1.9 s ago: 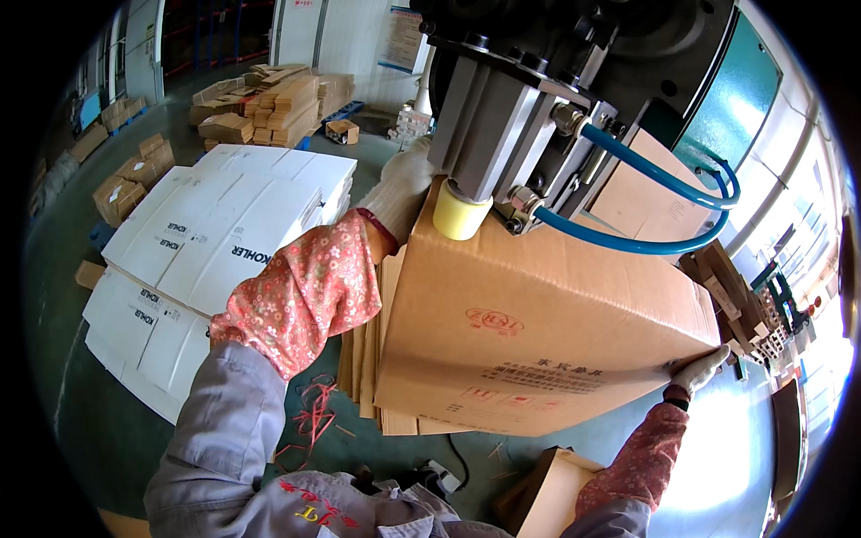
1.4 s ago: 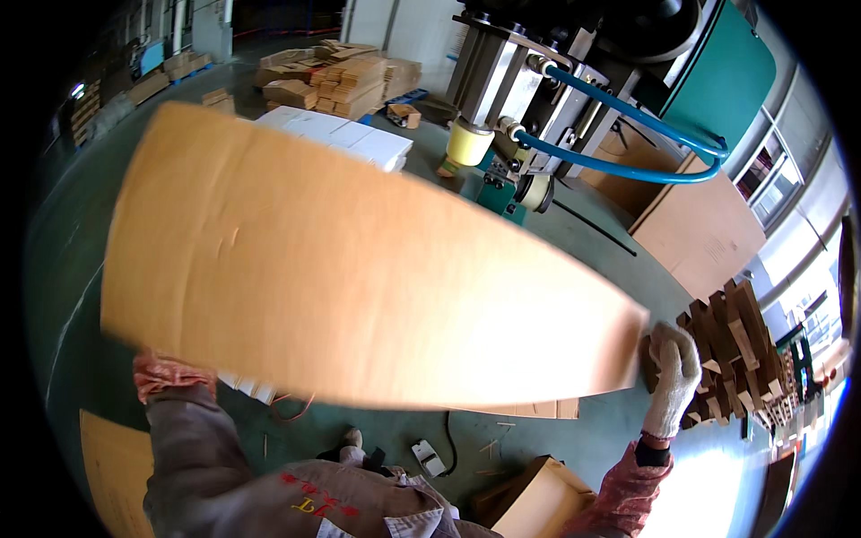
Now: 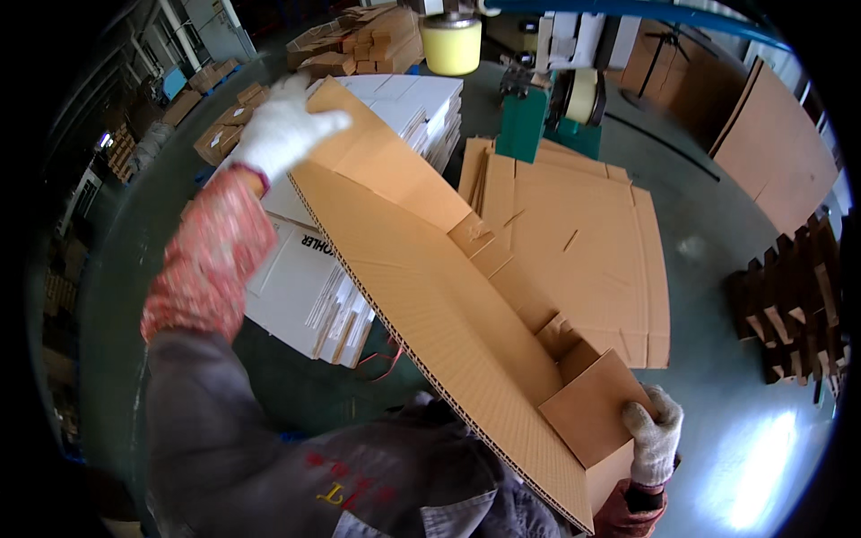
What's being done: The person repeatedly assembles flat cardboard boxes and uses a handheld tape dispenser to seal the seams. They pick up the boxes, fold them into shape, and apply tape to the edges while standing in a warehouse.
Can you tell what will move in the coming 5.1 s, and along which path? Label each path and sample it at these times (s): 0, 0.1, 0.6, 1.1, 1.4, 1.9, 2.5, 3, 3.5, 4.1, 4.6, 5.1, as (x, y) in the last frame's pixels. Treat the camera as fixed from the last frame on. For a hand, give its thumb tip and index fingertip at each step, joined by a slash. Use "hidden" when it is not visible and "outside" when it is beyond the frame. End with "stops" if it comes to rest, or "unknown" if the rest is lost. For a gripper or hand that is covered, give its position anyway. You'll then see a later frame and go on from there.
brown cardboard tray box: (451, 323) (440, 313) (470, 311) (528, 291) (496, 269) (406, 158) (446, 139) (439, 153) (589, 249) (611, 267) (646, 443) (662, 475)
left hand: (351, 120)/(325, 81) (340, 134)/(323, 126) (307, 286)/(375, 276) (441, 163)/(464, 141) (370, 119)/(386, 112) (209, 115)/(227, 120) (292, 34)/(297, 38) (272, 60)/(283, 67) (448, 35)/(481, 38) (498, 63)/(493, 70) (596, 512)/(592, 488) (596, 508)/(600, 499)
right hand: (630, 408)/(629, 397) (622, 407)/(620, 398) (607, 405)/(614, 399) (621, 387)/(627, 377) (651, 338)/(640, 322) (619, 115)/(606, 111) (628, 94)/(635, 71) (687, 246)/(658, 196) (815, 371)/(808, 349) (821, 337)/(820, 321) outside/(668, 524) outside

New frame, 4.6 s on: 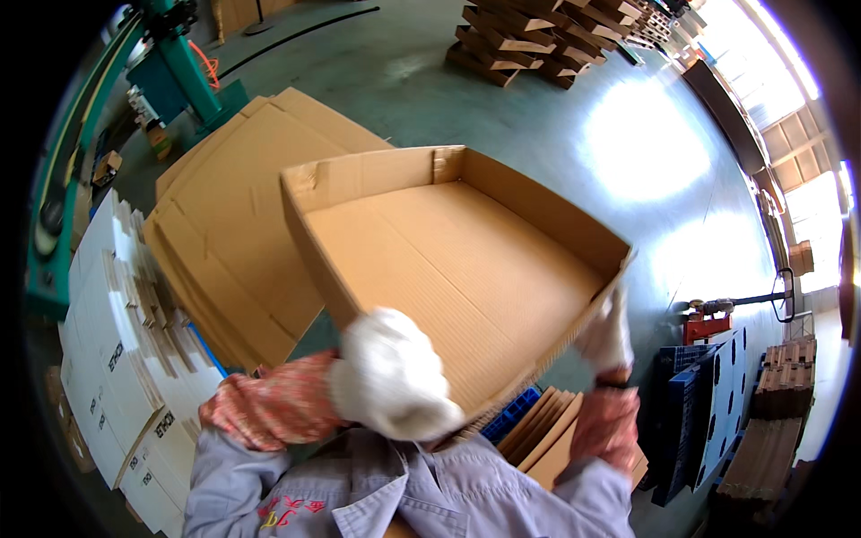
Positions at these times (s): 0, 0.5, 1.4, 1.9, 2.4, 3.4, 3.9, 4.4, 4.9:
brown cardboard tray box: (451, 269) (542, 241) (534, 249) stops
brown cardboard tray box: (246, 222) (246, 222) (297, 210) (282, 211) (261, 203) (228, 362) (230, 372) (242, 386) (230, 394)
left hand: (441, 408)/(409, 394) (513, 334)/(506, 325) (255, 361)/(244, 371) (265, 348)/(269, 344) (201, 358)/(187, 327) (130, 422)/(133, 429) (191, 454)/(177, 466) outside/(190, 478) (201, 503)/(196, 485)
right hand: (622, 287)/(587, 279) (572, 339)/(576, 335) (416, 178)/(424, 171) (417, 199)/(422, 198) (413, 166)/(394, 179) (532, 119)/(494, 103) (384, 324)/(399, 301) (365, 363)/(380, 343) (386, 447)/(368, 399)

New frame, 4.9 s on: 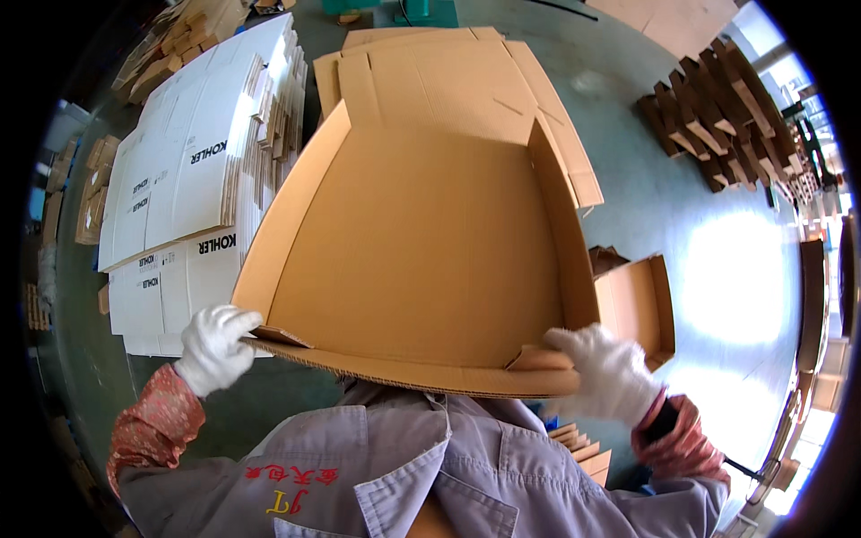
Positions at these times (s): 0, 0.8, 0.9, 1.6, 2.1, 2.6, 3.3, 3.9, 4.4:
brown cardboard tray box: (417, 256) (283, 107) (237, 104) (237, 58) (273, 68) (344, 49) (519, 95) (224, 192) (133, 356)
left hand: (240, 347)/(252, 323) (87, 162)/(100, 148) (63, 189)/(83, 165) unknown
right hand: (553, 388)/(561, 339) (695, 58)/outside unknown

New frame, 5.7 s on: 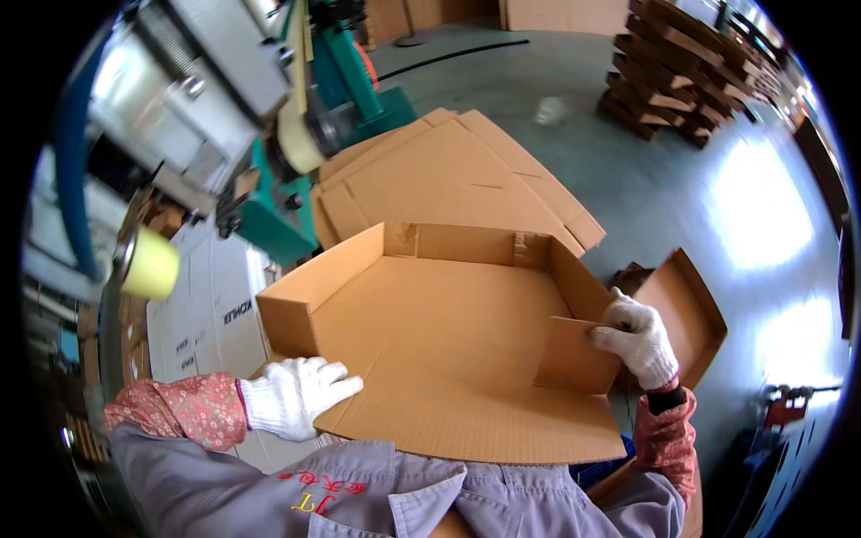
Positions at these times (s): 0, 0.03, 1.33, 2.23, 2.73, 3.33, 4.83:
brown cardboard tray box: (437, 343) (444, 340) (347, 332) (239, 299) (262, 274) (350, 333) (727, 319)
left hand: (323, 432)/(355, 382) (324, 424)/(356, 381) (194, 324)/(199, 297) (80, 320)/(85, 335) (107, 262)/(110, 270) (187, 314)/(206, 272) (692, 407)/(670, 401)
right hand: (599, 333)/(618, 334) (599, 335)/(616, 335) (502, 249)/(502, 248) (363, 64)/(349, 56) (365, 52)/(369, 35) (746, 179)/(707, 147) (761, 384)/(737, 376)

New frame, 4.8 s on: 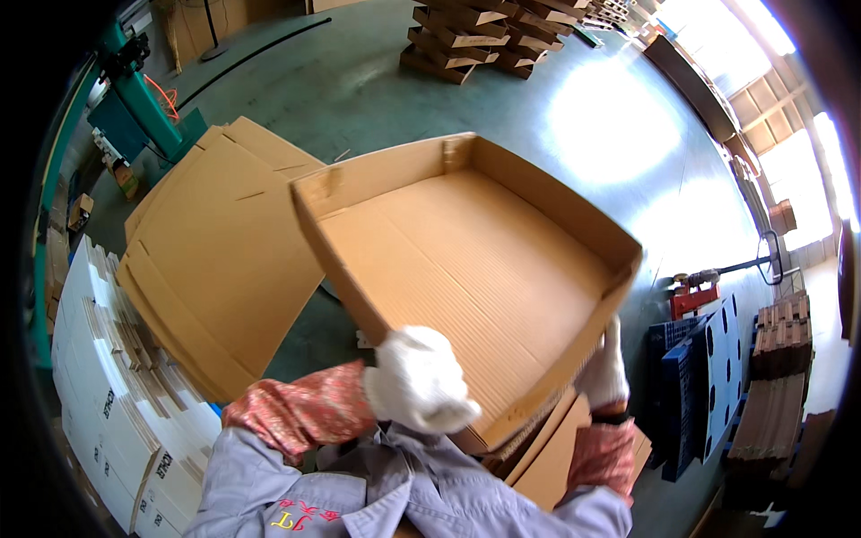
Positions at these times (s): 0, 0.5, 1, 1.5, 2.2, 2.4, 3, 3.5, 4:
brown cardboard tray box: (464, 276) (522, 243) (505, 235) (499, 256) (493, 239) stops
brown cardboard tray box: (222, 249) (222, 249) (222, 249) (222, 249) (249, 256) (241, 257) (226, 226) (207, 232) (271, 348)
left hand: (466, 399)/(427, 399) (526, 356)/(518, 347) (436, 267)/(414, 254) (399, 273)/(389, 252) (231, 408)/(230, 407) (223, 404)/(231, 402) (86, 414)/(89, 409) unknown
right hand: (618, 315)/(580, 311) (600, 338)/(600, 329) (605, 309)/(603, 297) (551, 307)/(563, 304) (370, 203)/(374, 202) (365, 208)/(368, 211) (494, 79)/(492, 51) (379, 99)/(408, 76) (337, 264)/(354, 260)

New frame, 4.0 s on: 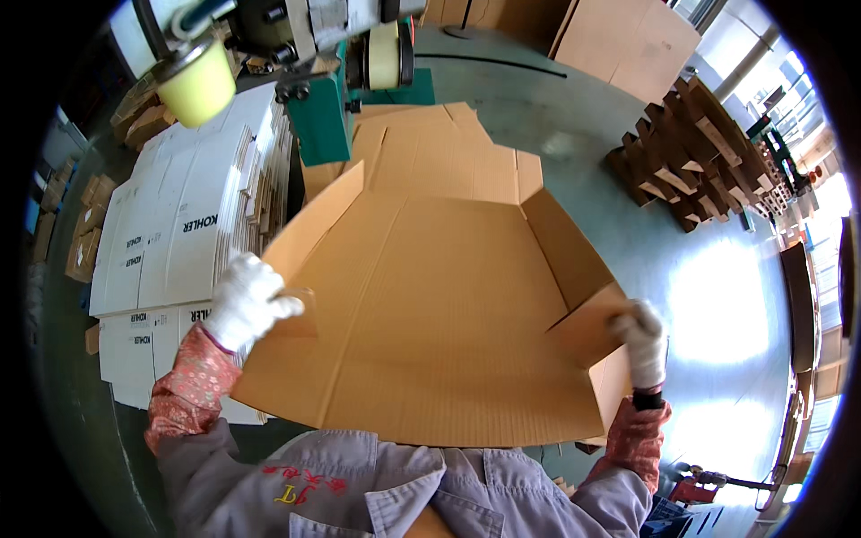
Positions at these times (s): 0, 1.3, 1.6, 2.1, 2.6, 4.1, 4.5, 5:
brown cardboard tray box: (430, 316) (413, 309) (427, 262) (315, 214) (297, 185) (501, 212) (488, 198) (315, 345)
left hand: (291, 296)/(266, 291) (244, 306)/(242, 279) (220, 198)/(245, 172) (80, 233)/(86, 221) (70, 159)/(76, 151) (277, 27)/(300, 12) (273, 81)/(281, 79) (124, 473)/(133, 474)
right hand: (618, 316)/(623, 320) (561, 397)/(559, 377) (608, 301)/(601, 283) (534, 65)/(507, 47) (466, 27)/(468, 4) (733, 208)/(725, 197) (718, 185)/(704, 175) (478, 216)/(464, 160)

